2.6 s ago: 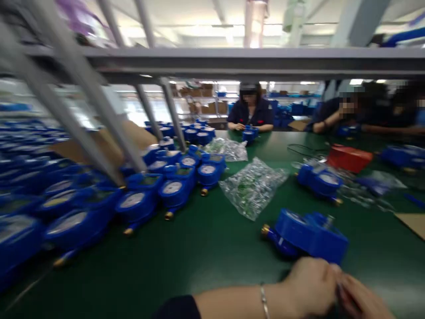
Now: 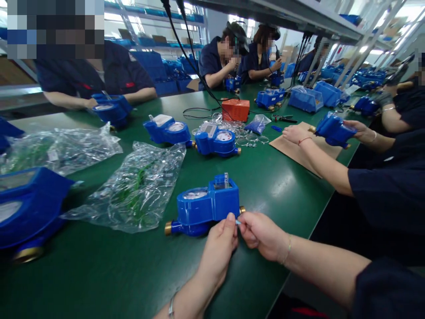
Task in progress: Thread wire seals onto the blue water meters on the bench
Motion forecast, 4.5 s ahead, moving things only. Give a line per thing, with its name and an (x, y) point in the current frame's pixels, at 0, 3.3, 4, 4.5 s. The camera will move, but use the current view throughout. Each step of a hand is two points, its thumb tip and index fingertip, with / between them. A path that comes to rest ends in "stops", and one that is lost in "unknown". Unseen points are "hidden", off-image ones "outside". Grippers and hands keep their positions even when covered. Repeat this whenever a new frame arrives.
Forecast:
blue water meter: (206, 207) (155, 267) hidden hidden
small light-blue wire seal: (238, 222) (219, 272) hidden hidden
left hand: (234, 215)/(239, 234) (156, 288)/(95, 235) unknown
right hand: (239, 217)/(244, 231) (238, 240)/(177, 221) outside outside

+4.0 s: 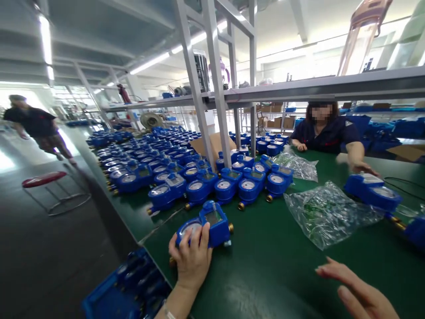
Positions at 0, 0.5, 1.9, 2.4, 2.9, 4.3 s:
blue water meter: (205, 229) (189, 210) hidden hidden hidden hidden
blue water meter: (416, 234) (416, 234) outside (400, 292) (386, 290) (403, 312)
small light-blue wire seal: (228, 243) (212, 214) hidden hidden hidden hidden
left hand: (206, 242)/(209, 225) (198, 219)/(194, 205) unknown
right hand: (341, 292)/(325, 271) (316, 289)/(308, 287) outside outside outside/(367, 252) outside/(393, 257)

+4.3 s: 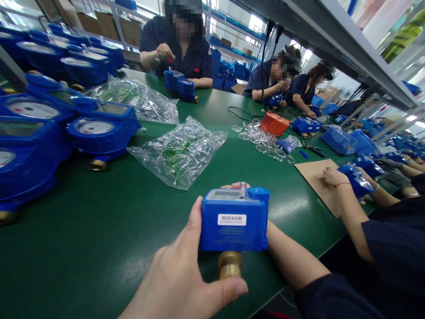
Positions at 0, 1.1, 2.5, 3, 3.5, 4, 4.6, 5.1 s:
blue water meter: (234, 219) (229, 204) (233, 195) stops
left hand: (232, 274)/(196, 198) (210, 232)/(199, 203) (254, 281)/(259, 285) (265, 262)/(268, 260) (229, 219)/(229, 197) (227, 221)/(225, 197) stops
right hand: (246, 184)/(227, 187) (183, 153)/(185, 149) (249, 289)/(240, 287) (298, 257)/(286, 255) (280, 235)/(275, 232) (268, 233)/(264, 230) (266, 234)/(262, 232) (267, 236)/(263, 234)

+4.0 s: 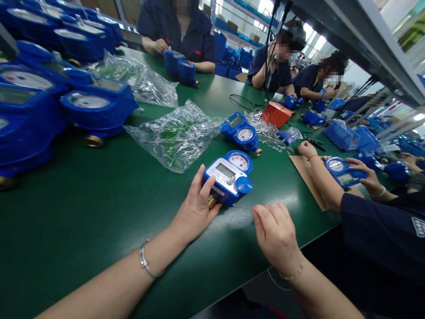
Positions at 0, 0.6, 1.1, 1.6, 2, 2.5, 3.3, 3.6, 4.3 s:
small light-blue wire seal: hidden hidden hidden hidden (230, 211) (240, 212) (246, 235) (246, 232) (246, 226)
left hand: (218, 203)/(216, 178) (217, 203)/(215, 179) (217, 204)/(214, 179) (221, 210)/(213, 189) (230, 216)/(225, 205) (222, 247)/(228, 256) (236, 238)/(246, 237) (236, 237)/(240, 243) (235, 234)/(238, 245)
right hand: (256, 214)/(252, 211) (254, 215)/(250, 213) (254, 218)/(251, 215) (248, 217)/(245, 215) (238, 211)/(235, 205) (248, 219)/(246, 210) (248, 238)/(246, 229) (252, 230)/(245, 225) (251, 230)/(242, 224)

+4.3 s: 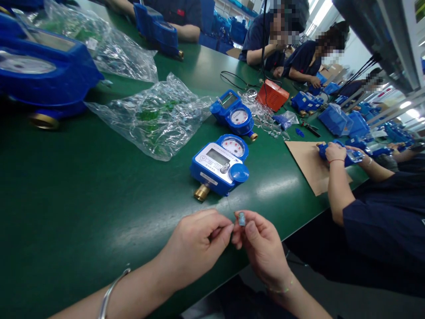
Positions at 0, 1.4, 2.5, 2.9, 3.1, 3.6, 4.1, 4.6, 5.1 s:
small light-blue wire seal: (242, 219) (241, 221) (235, 226) (234, 226) (234, 227) (232, 226) (231, 224) hidden hidden
left hand: (230, 228)/(234, 240) (233, 228)/(235, 236) (235, 227)/(241, 222) (232, 224)/(240, 225) (233, 225)/(240, 229) (230, 223)/(238, 226) (229, 221)/(238, 222) (231, 227)/(219, 245) (229, 218)/(228, 238)
right hand: (247, 223)/(237, 216) (239, 232)/(237, 217) (232, 242)/(241, 217) (236, 236)/(234, 221) (235, 239)/(228, 236) (234, 233)/(227, 240) (235, 231)/(230, 233) (236, 236)/(232, 238) (231, 227)/(228, 240)

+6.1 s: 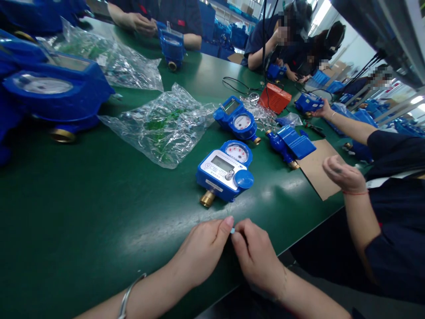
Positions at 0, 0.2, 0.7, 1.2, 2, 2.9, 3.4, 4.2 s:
small light-blue wire seal: (232, 230) (232, 230) (232, 229) (231, 224) (229, 216) (230, 213) hidden hidden
left hand: (233, 220)/(230, 244) (235, 220)/(231, 246) (232, 217)/(229, 242) (231, 214)/(226, 238) (231, 207)/(228, 231) (233, 204)/(229, 224) (232, 203)/(232, 222) (208, 196)/(210, 185)
right hand: (234, 234)/(233, 242) (233, 238)/(233, 247) (231, 236)/(231, 242) (231, 230)/(231, 231) (232, 216)/(230, 235) (232, 221)/(230, 214) (233, 207)/(230, 218) (252, 186)/(251, 169)

